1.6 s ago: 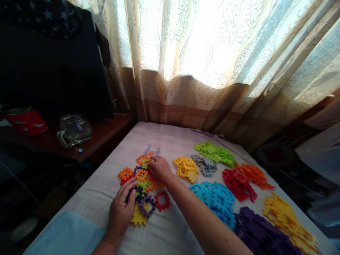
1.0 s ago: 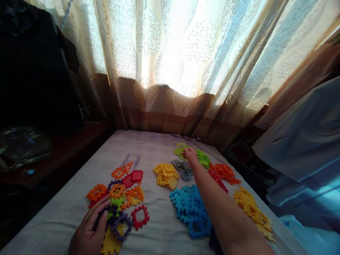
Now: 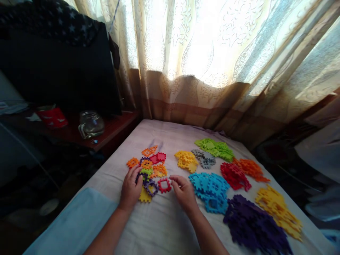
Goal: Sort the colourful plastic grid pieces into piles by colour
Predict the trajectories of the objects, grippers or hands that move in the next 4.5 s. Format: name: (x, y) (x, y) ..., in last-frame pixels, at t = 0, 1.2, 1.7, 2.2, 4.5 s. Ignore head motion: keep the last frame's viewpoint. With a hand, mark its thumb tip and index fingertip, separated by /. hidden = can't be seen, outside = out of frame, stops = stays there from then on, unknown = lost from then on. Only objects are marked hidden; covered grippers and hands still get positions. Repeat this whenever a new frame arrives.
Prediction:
lime green grid piece: (147, 172) (144, 175) (195, 158) hidden hidden
left hand: (141, 175)/(142, 168) (143, 176)/(140, 172) (197, 153)/(190, 152) (185, 150)/(181, 149) (168, 139)/(165, 141)
right hand: (172, 181)/(168, 179) (186, 219)/(177, 214) (193, 223)/(186, 216) (195, 223)/(187, 216) (186, 213)/(180, 209)

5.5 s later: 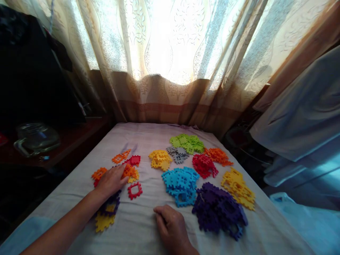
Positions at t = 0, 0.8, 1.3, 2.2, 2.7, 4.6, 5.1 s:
orange window grid piece: (127, 171) (166, 191) hidden hidden hidden hidden hidden
left hand: (127, 176)/(127, 166) (160, 198)/(169, 181) (149, 195)/(154, 181) (146, 195)/(154, 185) (119, 204)/(116, 186) unknown
right hand: (160, 216)/(153, 214) (170, 192)/(167, 194) (232, 159)/(228, 158) (211, 160)/(207, 158) (150, 176)/(147, 174) (225, 156)/(222, 149) (196, 148)/(190, 143)

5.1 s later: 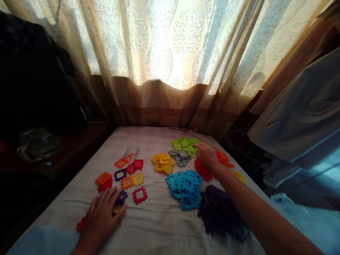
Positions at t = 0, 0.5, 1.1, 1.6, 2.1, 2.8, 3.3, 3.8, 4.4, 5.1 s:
orange window grid piece: (127, 183) (127, 183) (124, 182) (130, 171) (126, 182) (217, 148) (218, 153) (219, 153) hidden hidden
yellow window grid piece: (138, 179) hidden hidden (134, 177) (123, 203) stops
right hand: (197, 151)/(191, 146) (131, 187)/(126, 179) (128, 185)/(129, 182) (134, 170)/(134, 178) (129, 179)/(131, 181) (221, 148)/(218, 148) (224, 154)/(221, 153) (224, 154)/(220, 152) (174, 163)/(170, 163) (128, 169)/(125, 163)

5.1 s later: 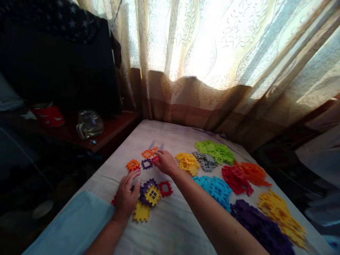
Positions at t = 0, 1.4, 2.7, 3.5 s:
orange grid piece: (154, 151) (224, 151) (241, 164) hidden
right hand: (156, 160)/(153, 154) (231, 155)/(227, 150) (246, 163)/(240, 160) (154, 163)/(147, 160)

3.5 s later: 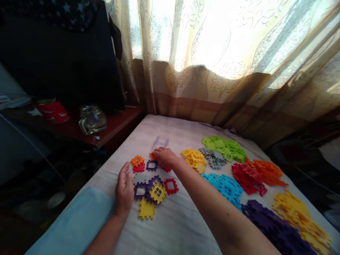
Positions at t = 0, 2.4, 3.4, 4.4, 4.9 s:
orange grid piece: (153, 155) (256, 161) hidden hidden hidden
right hand: (159, 159)/(152, 155) (262, 156)/(255, 154) (138, 163)/(142, 160) (294, 176)/(293, 183) (287, 173)/(293, 173)

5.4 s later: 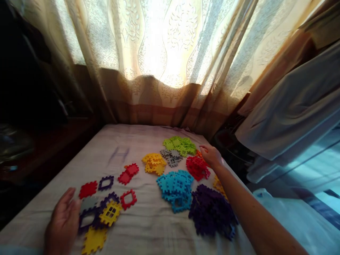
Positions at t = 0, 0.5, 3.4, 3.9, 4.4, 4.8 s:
solid red grid piece: (132, 170) (131, 170) (135, 182) stops
right hand: (201, 148)/(198, 147) (131, 170)/(129, 164) (196, 166)/(192, 164) (160, 196)/(154, 194) (152, 221)/(146, 222) (138, 213)/(133, 202)

